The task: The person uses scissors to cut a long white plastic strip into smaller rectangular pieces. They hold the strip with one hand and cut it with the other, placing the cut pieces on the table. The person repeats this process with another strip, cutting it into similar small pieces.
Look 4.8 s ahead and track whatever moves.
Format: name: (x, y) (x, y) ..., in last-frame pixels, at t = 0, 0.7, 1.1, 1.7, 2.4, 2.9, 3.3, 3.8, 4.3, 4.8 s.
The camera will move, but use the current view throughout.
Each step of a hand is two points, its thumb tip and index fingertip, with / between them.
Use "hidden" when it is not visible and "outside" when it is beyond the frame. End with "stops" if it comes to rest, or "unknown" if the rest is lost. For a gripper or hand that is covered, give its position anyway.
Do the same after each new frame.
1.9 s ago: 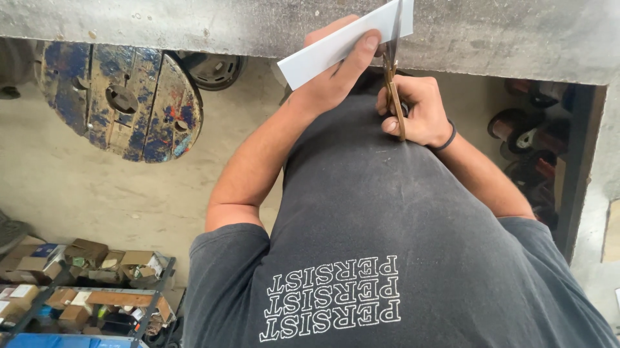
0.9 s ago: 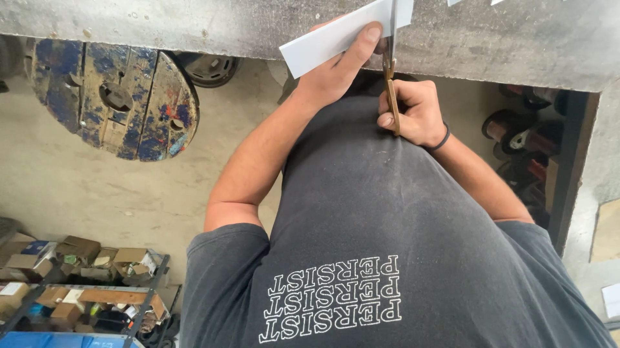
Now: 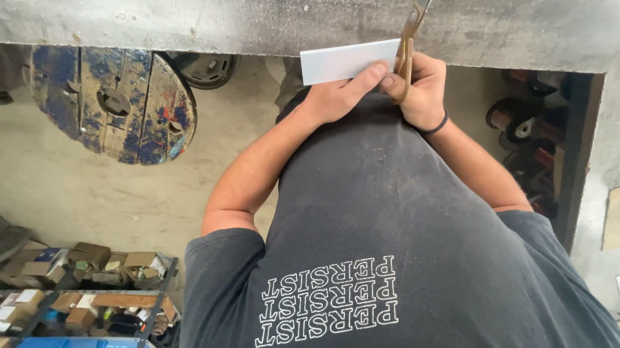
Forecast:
brass-handled scissors: (410, 39) (400, 57) (380, 64) (382, 65) (385, 70) (408, 47) (399, 60) (378, 72) (380, 71) (382, 68)
short white plastic strip: (349, 61) (340, 30) (348, 34) (347, 35) (345, 40) (358, 79) (336, 44) (351, 38) stops
left hand: (381, 68)/(389, 74) (355, 33)/(364, 48) (365, 29)/(364, 46) (364, 32)/(345, 56) (361, 40)/(355, 61) (377, 78)/(372, 91) (349, 51)/(354, 55) (364, 39)/(353, 58) (364, 39)/(354, 59) (366, 39)/(362, 56)
right hand: (385, 76)/(389, 79) (392, 107)/(381, 92) (379, 119)/(373, 102) (374, 123)/(378, 108) (372, 123)/(384, 116) (384, 92)/(388, 91) (394, 110)/(378, 95) (372, 127)/(372, 111) (371, 125)/(378, 114) (370, 121)/(381, 115)

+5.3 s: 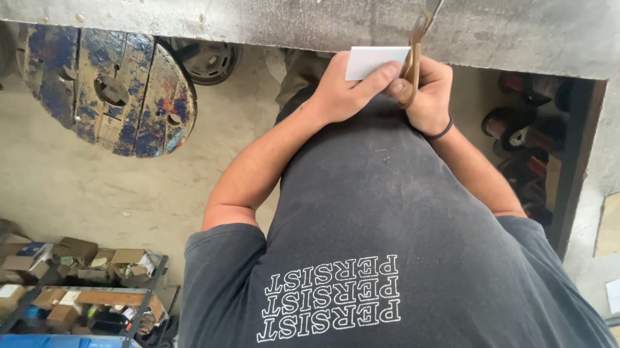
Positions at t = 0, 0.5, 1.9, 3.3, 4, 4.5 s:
brass-handled scissors: (417, 43) (397, 63) (389, 59) stops
short white plastic strip: (376, 62) (368, 18) (371, 12) (385, 14) (385, 13) (378, 12)
left hand: (390, 65)/(384, 81) (364, 31)/(371, 43) (372, 25)/(377, 45) (374, 21)/(347, 45) (374, 25)/(357, 48) (373, 23)/(364, 47)
right hand: (394, 87)/(395, 88) (395, 114)/(382, 103) (375, 110)/(388, 109) (375, 113)/(379, 104) (376, 115)/(385, 111) (375, 110)/(387, 111)

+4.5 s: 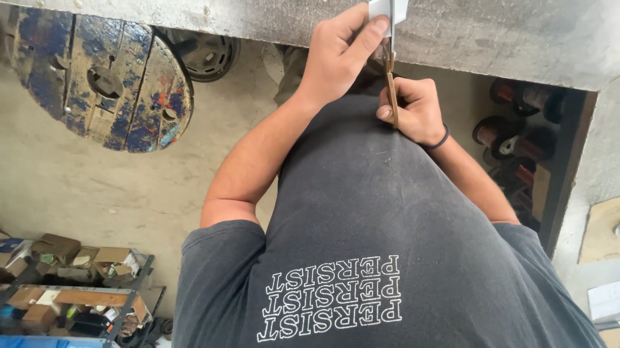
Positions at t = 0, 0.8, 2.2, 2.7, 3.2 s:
brass-handled scissors: (390, 63) (529, 11) (533, 20) stops
left hand: (382, 22)/(371, 45) outside outside outside outside
right hand: (378, 109)/(388, 112) (495, 48)/(520, 63) outside unknown

